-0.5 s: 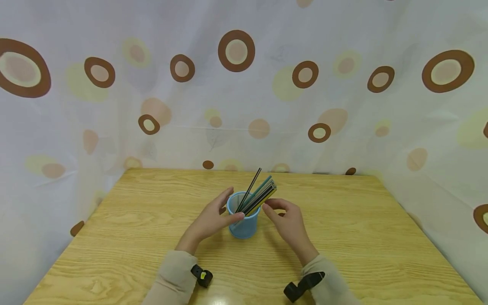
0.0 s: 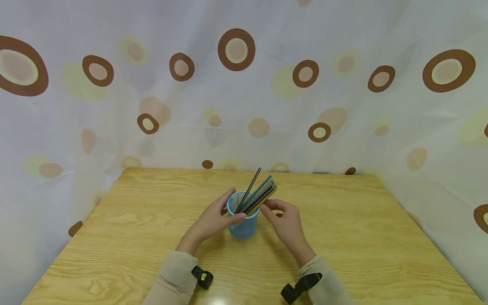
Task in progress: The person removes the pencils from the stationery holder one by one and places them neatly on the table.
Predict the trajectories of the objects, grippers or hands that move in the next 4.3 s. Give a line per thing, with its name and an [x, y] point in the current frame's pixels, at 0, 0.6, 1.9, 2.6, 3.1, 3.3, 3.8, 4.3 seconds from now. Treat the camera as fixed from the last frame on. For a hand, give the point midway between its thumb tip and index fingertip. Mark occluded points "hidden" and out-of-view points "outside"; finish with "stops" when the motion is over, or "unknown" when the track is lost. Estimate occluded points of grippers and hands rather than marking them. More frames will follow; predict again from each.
yellow pencil: [258, 206] [258, 206] [263, 201] [268, 199] [273, 194] [276, 193] [284, 189] [292, 189]
right hand: [266, 202] [265, 204] [271, 197] [277, 193] [282, 190] [285, 188] [293, 183] [298, 181]

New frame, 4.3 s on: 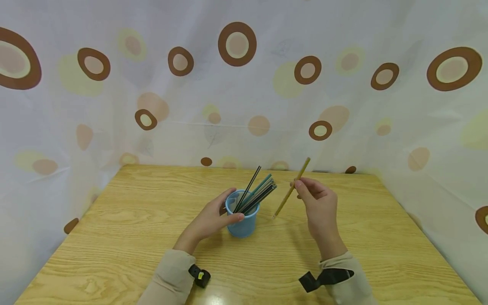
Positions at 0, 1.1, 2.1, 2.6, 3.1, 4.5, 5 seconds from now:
yellow pencil: [292, 188] [281, 218] [275, 227] [274, 230] [273, 233] stops
right hand: [298, 180] [285, 200] [279, 211] [278, 214] stops

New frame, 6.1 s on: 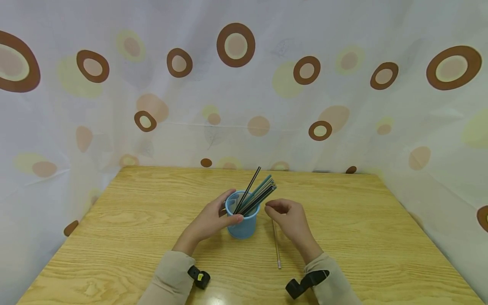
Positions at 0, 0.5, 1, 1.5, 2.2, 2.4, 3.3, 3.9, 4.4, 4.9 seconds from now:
teal pencil: hidden [258, 204] [258, 205] [258, 204] [259, 205] [259, 204] [264, 200] [267, 197] [270, 196] [273, 193]
right hand: [270, 205] [267, 202] [264, 202] [264, 203] [264, 202] [265, 202] [271, 196] [275, 193] [279, 191] [281, 189]

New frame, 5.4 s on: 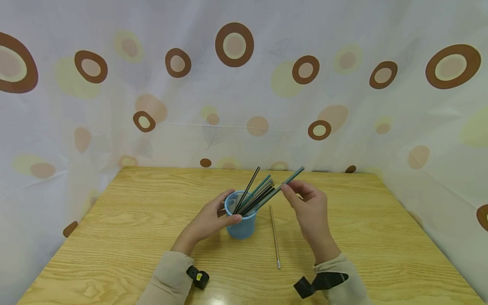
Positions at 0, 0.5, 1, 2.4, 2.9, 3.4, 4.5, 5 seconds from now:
teal pencil: [279, 189] [284, 189] [284, 195] [281, 222] [279, 227] [278, 231] stops
right hand: [286, 185] [290, 183] [289, 185] [283, 203] [282, 209] [281, 214] [280, 217] [281, 218]

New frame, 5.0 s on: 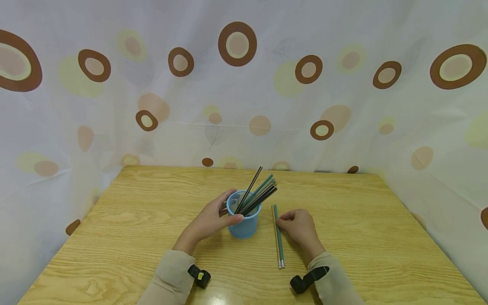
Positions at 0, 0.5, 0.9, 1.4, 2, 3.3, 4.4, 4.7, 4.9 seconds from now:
right hand: [282, 218] [283, 215] [281, 209] [278, 204] [271, 202] [264, 204] [269, 199] [272, 196] [274, 195]

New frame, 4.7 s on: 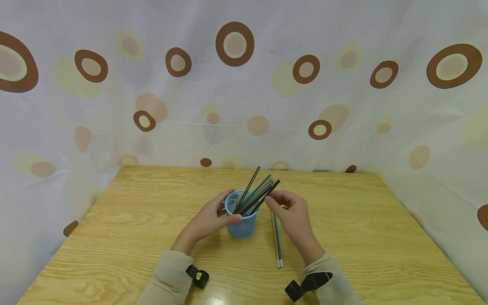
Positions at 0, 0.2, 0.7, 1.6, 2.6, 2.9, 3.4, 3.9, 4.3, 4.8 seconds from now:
black pencil: [262, 199] [264, 197] [268, 195] [276, 190] [280, 195] [279, 196] [281, 201] [281, 213] [281, 220] [282, 227]
right hand: [270, 196] [272, 195] [277, 191] [285, 186] [287, 185] [287, 187] [286, 189] [285, 195] [285, 201] [285, 207]

